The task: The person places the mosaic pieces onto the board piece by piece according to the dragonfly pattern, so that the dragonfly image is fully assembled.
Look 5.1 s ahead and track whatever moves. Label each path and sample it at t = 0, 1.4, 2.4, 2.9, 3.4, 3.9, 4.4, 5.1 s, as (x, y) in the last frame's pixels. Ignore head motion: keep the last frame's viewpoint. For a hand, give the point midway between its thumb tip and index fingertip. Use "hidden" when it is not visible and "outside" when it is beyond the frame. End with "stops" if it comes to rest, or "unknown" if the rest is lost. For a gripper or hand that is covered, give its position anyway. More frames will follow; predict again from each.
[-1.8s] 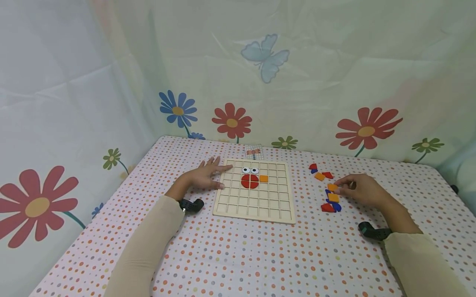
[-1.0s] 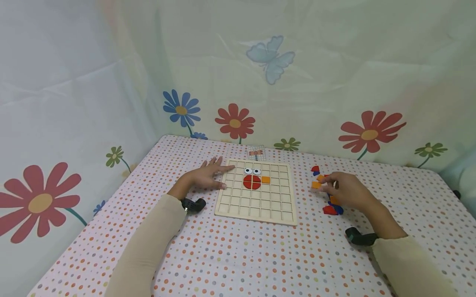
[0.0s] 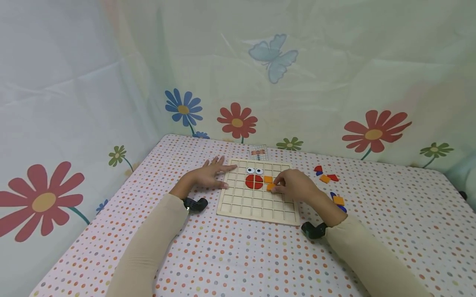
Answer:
red quarter-circle tile: (329, 210) (329, 210) (329, 210) (329, 209) (324, 202) (314, 204) (316, 206) (310, 206)
right hand: (285, 188) (296, 190) (338, 188) (340, 211) (333, 206) (324, 208) (327, 209) (319, 208)

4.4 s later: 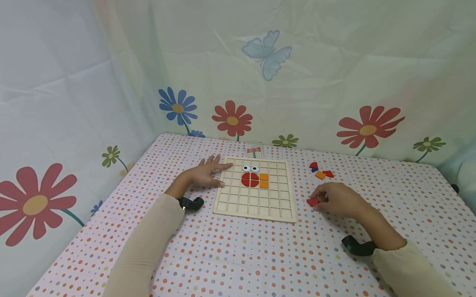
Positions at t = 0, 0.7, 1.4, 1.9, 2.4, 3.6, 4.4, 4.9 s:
red quarter-circle tile: (312, 202) (306, 203) (303, 204) (301, 204) (304, 203) (279, 178) (273, 175) (272, 177)
right hand: (323, 206) (315, 205) (317, 208) (310, 206) (311, 205) (286, 182) (282, 179) (283, 180)

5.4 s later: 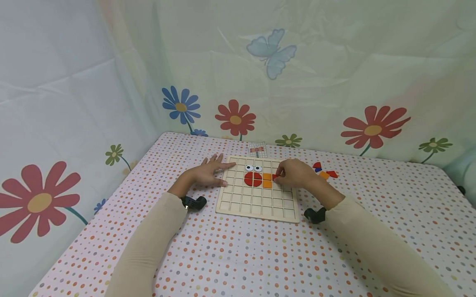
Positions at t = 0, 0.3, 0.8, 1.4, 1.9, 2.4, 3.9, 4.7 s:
red quarter-circle tile: (324, 203) (324, 203) (325, 203) (326, 202) (320, 202) (316, 203) (318, 204) (294, 190)
right hand: (287, 180) (299, 184) (330, 203) (340, 205) (339, 208) (333, 210) (326, 209) (301, 193)

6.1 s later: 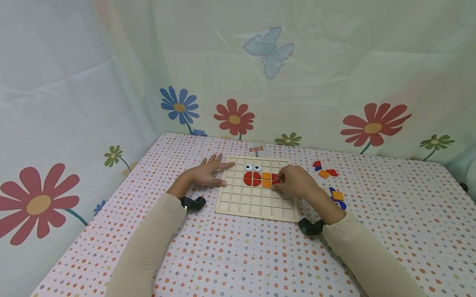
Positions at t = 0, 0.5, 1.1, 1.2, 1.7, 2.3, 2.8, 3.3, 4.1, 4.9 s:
orange square tile: (324, 174) (324, 174) (324, 174) (324, 174) (324, 174) (324, 174) (323, 174) (323, 174) (316, 173) (281, 178)
right hand: (285, 186) (286, 186) (291, 181) (298, 177) (333, 172) (338, 177) (339, 178) (338, 179) (329, 178) (295, 182)

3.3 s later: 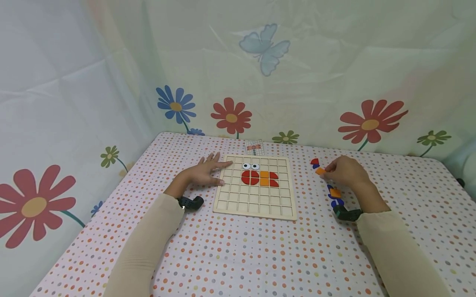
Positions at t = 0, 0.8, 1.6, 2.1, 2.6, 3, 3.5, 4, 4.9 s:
orange square tile: (321, 172) (313, 171) (279, 176) (250, 175) (236, 171) stops
right hand: (336, 177) (327, 175) (293, 180) (263, 177) (250, 173) (250, 173) (249, 174) (252, 174) (333, 189)

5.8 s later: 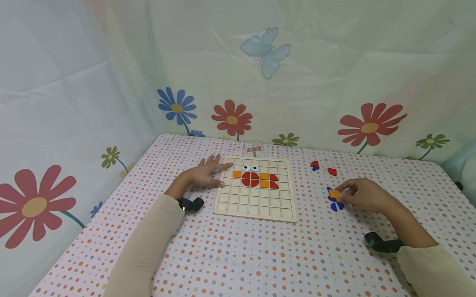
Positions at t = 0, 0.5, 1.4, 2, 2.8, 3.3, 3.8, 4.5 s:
orange square tile: (335, 194) (334, 192) (327, 189) (302, 187) (245, 182) (235, 181) stops
right hand: (348, 196) (349, 196) (341, 194) (317, 191) (258, 185) (249, 182) stops

